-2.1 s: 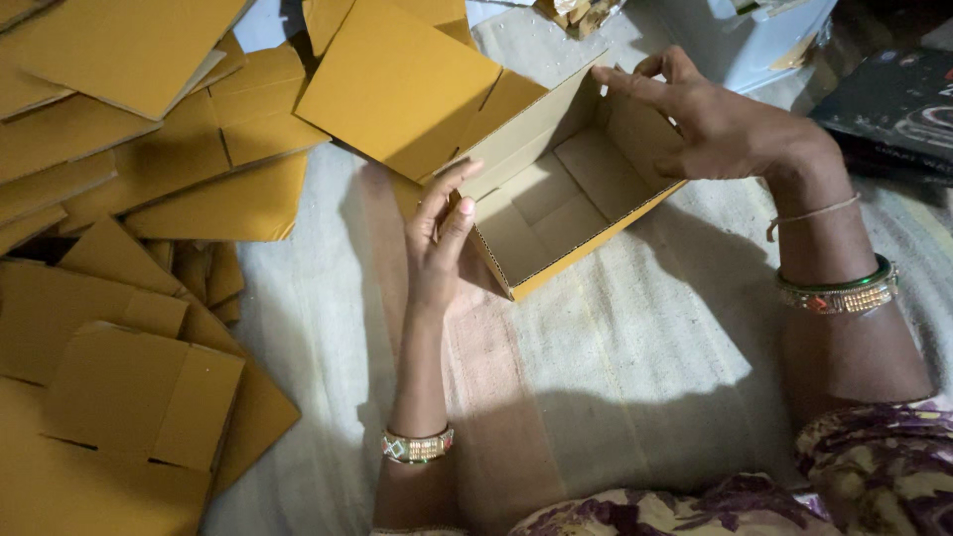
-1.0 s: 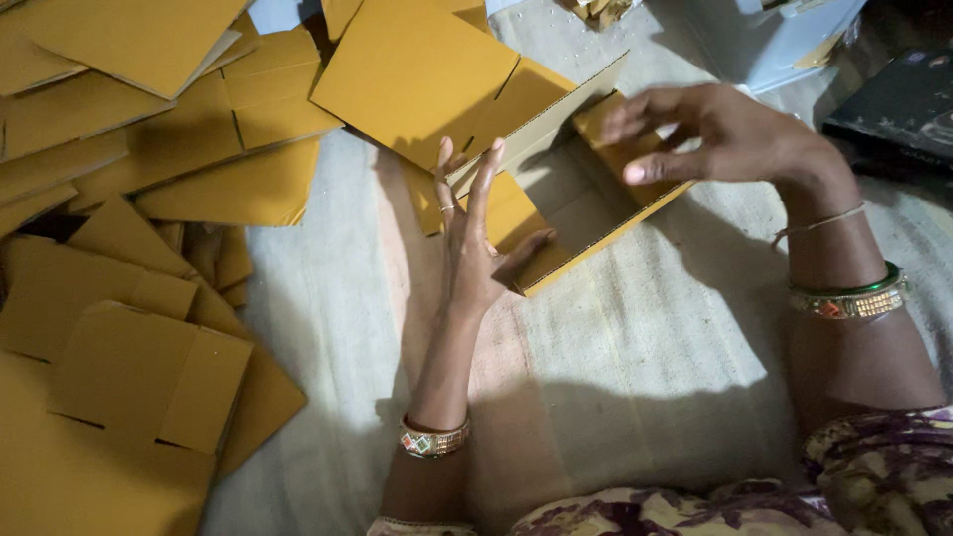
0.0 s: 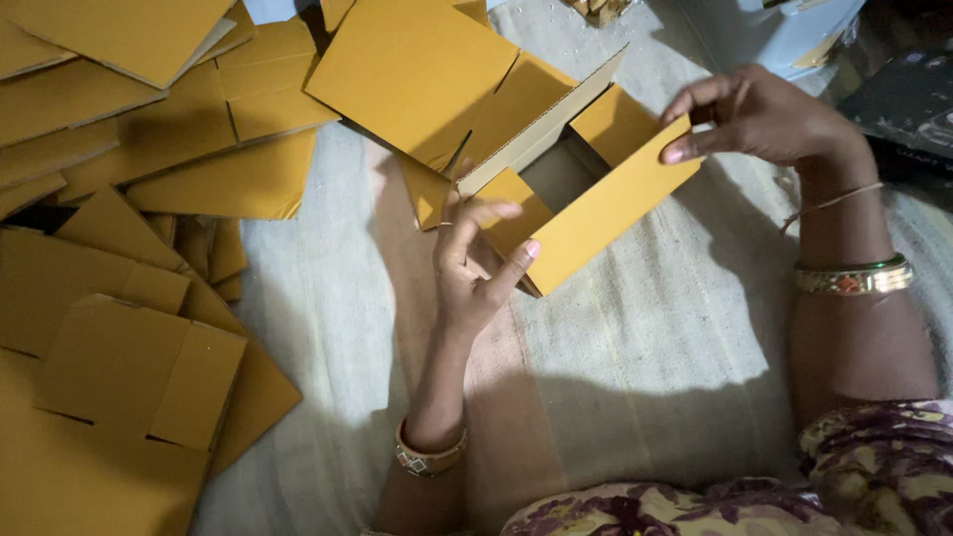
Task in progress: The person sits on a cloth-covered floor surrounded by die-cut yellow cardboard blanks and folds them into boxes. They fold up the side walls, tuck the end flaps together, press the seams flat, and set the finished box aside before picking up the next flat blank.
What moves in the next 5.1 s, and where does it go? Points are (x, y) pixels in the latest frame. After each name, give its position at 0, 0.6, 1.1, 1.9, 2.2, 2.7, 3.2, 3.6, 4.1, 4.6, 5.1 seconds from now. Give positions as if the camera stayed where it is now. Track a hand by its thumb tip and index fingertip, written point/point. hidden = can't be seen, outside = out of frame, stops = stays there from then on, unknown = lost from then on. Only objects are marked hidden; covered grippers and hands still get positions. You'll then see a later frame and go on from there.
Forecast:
yellow cardboard box: (578, 186) (579, 183) (573, 183) (572, 165) (560, 170) (517, 173) (530, 186) (524, 172) (526, 179) (528, 173) (542, 183)
left hand: (534, 245)/(514, 218) (529, 243)/(514, 231) (523, 236)/(494, 202) (512, 239)/(463, 181) (511, 238)/(475, 189) (446, 201)/(410, 155) (455, 186)/(401, 130) (461, 177)/(396, 143) (629, 204)/(596, 59) (582, 234)/(524, 100) (515, 219)/(450, 142)
right hand: (674, 158)/(667, 133) (635, 177)/(630, 55) (620, 100)/(634, 118) (643, 80)/(614, 90) (638, 79)/(601, 95) (595, 89)/(569, 63) (596, 105)/(572, 68) (602, 96)/(590, 73) (611, 102)/(598, 63) (607, 97)/(591, 81) (625, 92)/(596, 76)

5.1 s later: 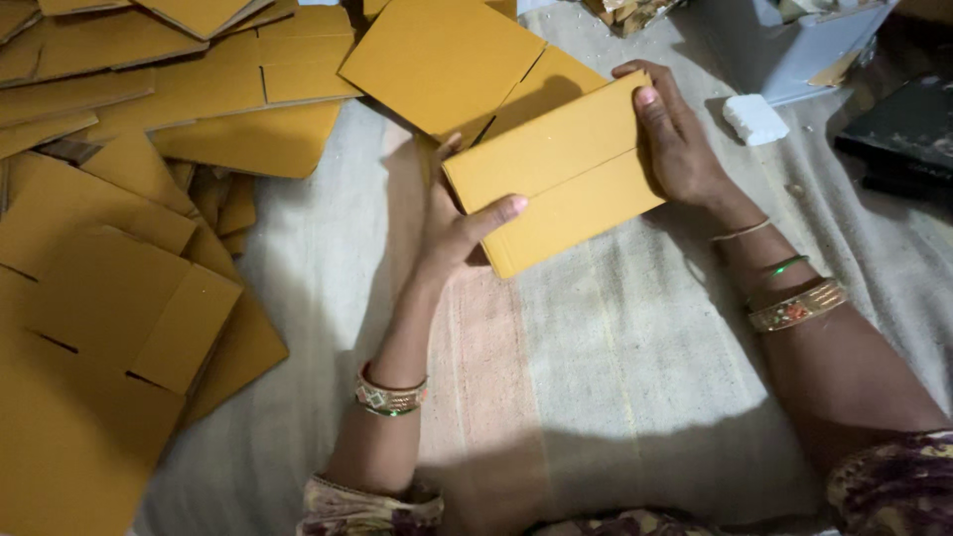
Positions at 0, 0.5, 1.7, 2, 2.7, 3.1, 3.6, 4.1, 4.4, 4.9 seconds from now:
yellow cardboard box: (554, 173) (565, 173) (587, 186) (584, 186) (596, 187) (587, 163) (568, 169) (571, 169) (583, 166) (576, 163)
left hand: (524, 202)/(468, 129) (526, 195)/(504, 160) (562, 238)/(510, 178) (560, 229)/(508, 165) (535, 213)/(536, 211) (586, 270)/(529, 162) (672, 204)/(637, 60) (670, 214)/(627, 72) (607, 233)/(527, 120) (527, 192)/(512, 162)
right hand: (643, 88)/(616, 75) (515, 192)/(499, 128) (589, 131)/(585, 133) (712, 55)/(670, 87) (663, 115)/(653, 106) (648, 106)/(637, 79) (653, 88)/(629, 68) (649, 101)/(636, 82) (647, 101)/(624, 86) (660, 81)/(633, 56)

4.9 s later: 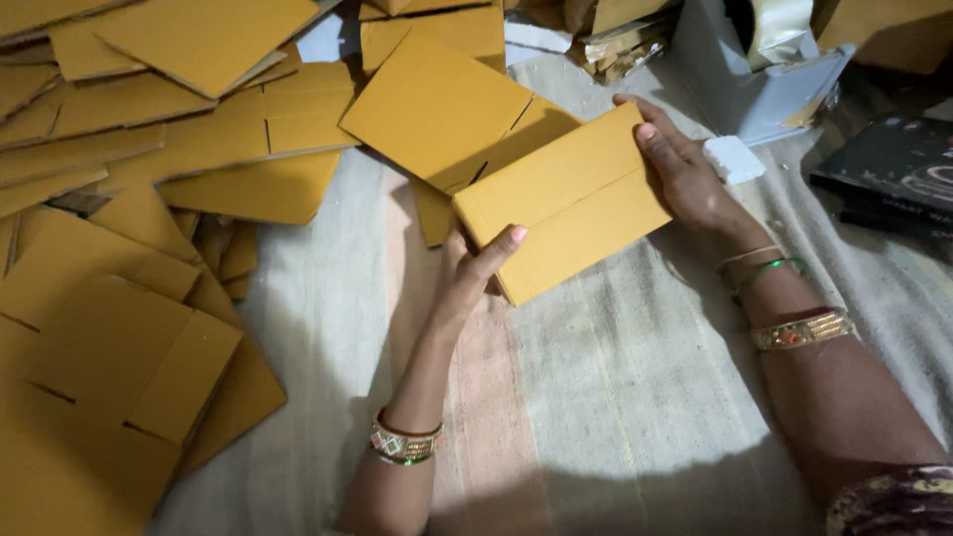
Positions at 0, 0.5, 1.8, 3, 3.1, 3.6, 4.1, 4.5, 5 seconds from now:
yellow cardboard box: (459, 119) (459, 119) (476, 143) (554, 182) (559, 180) (565, 189) (568, 196) (563, 208) (555, 210)
left hand: (520, 232)/(505, 201) (502, 226)/(481, 199) (450, 222)/(430, 199) (382, 228)/(396, 198) (368, 234)/(409, 198) (390, 284)/(413, 184) (430, 270)/(419, 186) (449, 288)/(499, 216) (495, 291)/(498, 254)
right hand: (641, 126)/(614, 103) (522, 223)/(493, 176) (597, 163)/(603, 154) (727, 86)/(714, 90) (734, 80)/(720, 91) (731, 83)/(659, 91) (695, 85)/(666, 74) (624, 151)/(632, 146) (743, 173)/(633, 194)

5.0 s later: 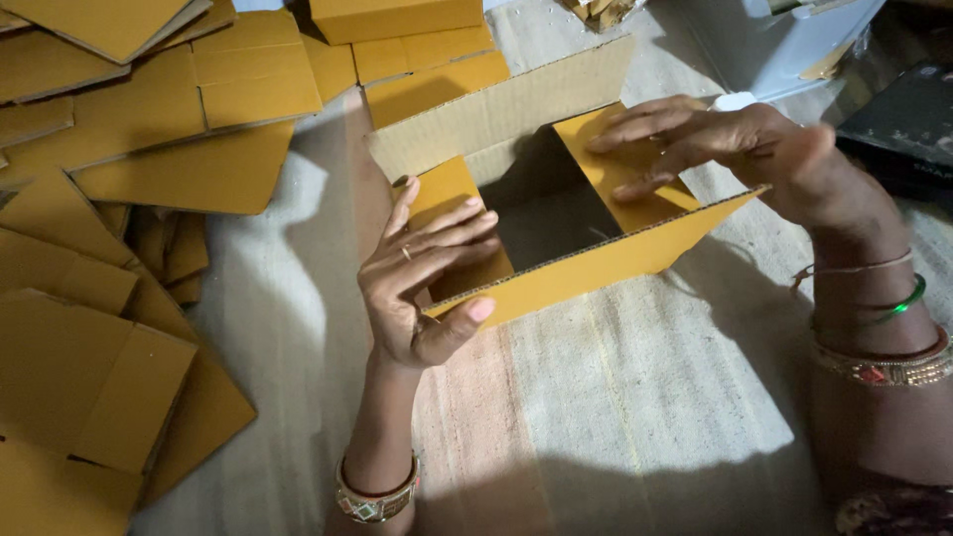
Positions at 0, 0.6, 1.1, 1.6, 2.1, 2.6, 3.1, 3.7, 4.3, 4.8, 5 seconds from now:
left hand: (485, 297)/(486, 245) (434, 238)/(436, 245) (444, 240)/(384, 167) (439, 226)/(417, 228) (435, 235)/(426, 222) (458, 232)/(429, 176) (450, 228)/(425, 168) (437, 223)/(422, 166) (441, 229)/(425, 173) stops
right hand: (796, 158)/(647, 178) (660, 157)/(646, 149) (634, 179)/(642, 56) (638, 178)/(624, 152) (633, 176)/(614, 150) (495, 288)/(483, 207) (565, 195)/(548, 136) (531, 227)/(505, 186) (558, 198)/(534, 142) (571, 185)/(552, 140) (501, 279)/(468, 220)

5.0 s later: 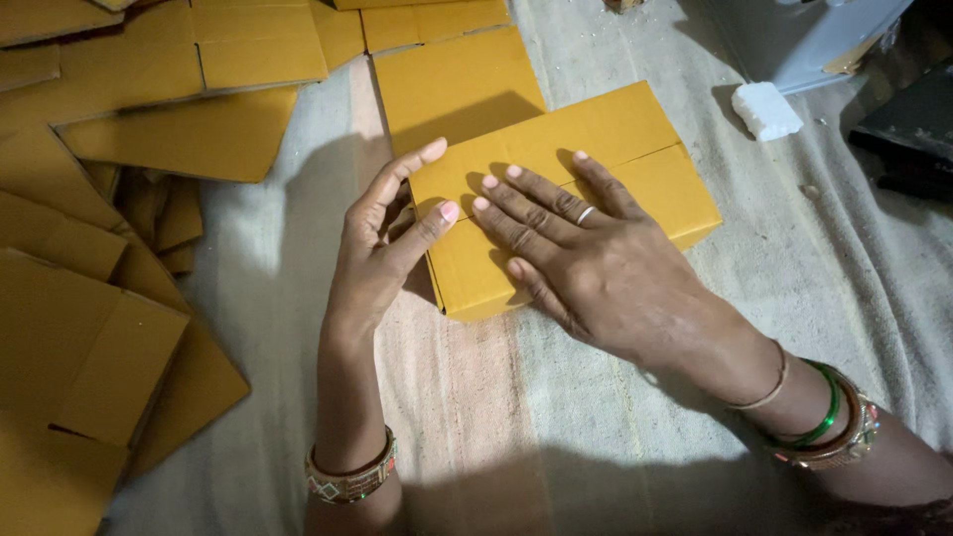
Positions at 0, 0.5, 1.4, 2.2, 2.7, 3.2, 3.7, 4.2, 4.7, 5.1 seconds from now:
yellow cardboard box: (563, 199) (555, 200) (596, 128) (560, 179) (553, 185) (553, 186) (555, 185) (552, 184) (557, 196) (546, 194)
left hand: (451, 208)/(440, 149) (448, 200)/(406, 149) (499, 246)/(457, 195) (514, 260)/(499, 252) (482, 232)/(451, 239) (496, 235)/(434, 203) (495, 239)/(453, 178) (497, 230)/(426, 175) (494, 226)/(465, 232) (481, 226)/(417, 177)
right hand: (512, 259)/(480, 196) (608, 157)/(596, 91) (713, 136)/(712, 73) (665, 197)/(641, 173) (637, 162)/(653, 109) (612, 85)/(611, 67) (648, 49)/(628, 71) (667, 39)/(663, 78) (627, 133)/(648, 136) (616, 119)/(630, 162)

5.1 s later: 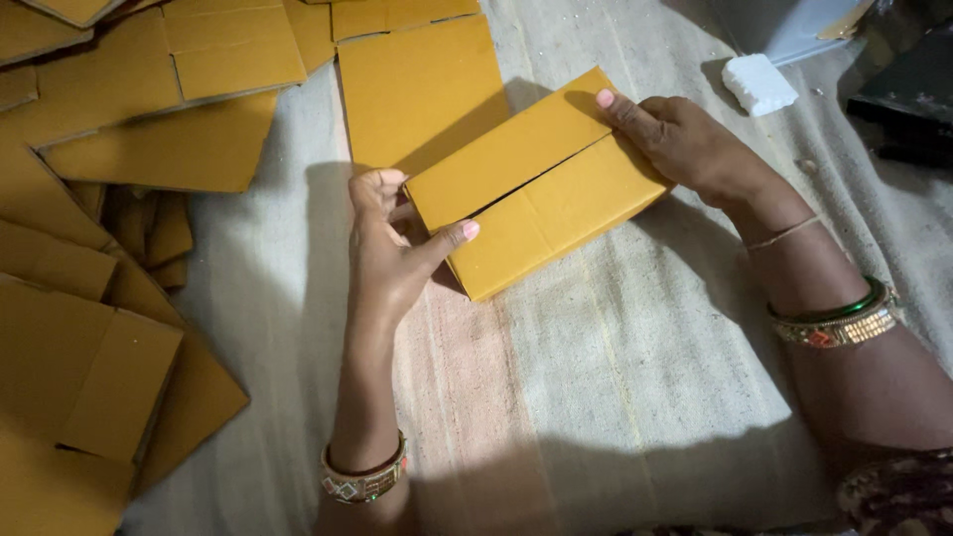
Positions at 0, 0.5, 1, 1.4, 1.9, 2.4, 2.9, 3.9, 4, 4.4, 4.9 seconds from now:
yellow cardboard box: (536, 185) (536, 164) (537, 163) (527, 149) (517, 152) (529, 142) (540, 162) (553, 156) (550, 155) (540, 159) (535, 149)
left hand: (471, 222)/(403, 175) (479, 231)/(428, 163) (474, 215)/(401, 128) (524, 229)/(399, 116) (627, 192)/(595, 35) (566, 229)/(468, 88) (484, 189)/(419, 144) (485, 203)/(446, 145) (484, 198)/(449, 148) (487, 198)/(445, 151) (589, 245)/(523, 84)
right hand: (603, 103)/(621, 145) (620, 80)/(600, 88) (642, 67)/(601, 20) (618, 59)/(594, 43) (618, 60)/(596, 40) (605, 61)/(587, 53) (634, 55)/(601, 47) (482, 194)/(448, 126) (514, 154)/(495, 78) (626, 50)/(607, 11) (621, 43)/(595, 49)

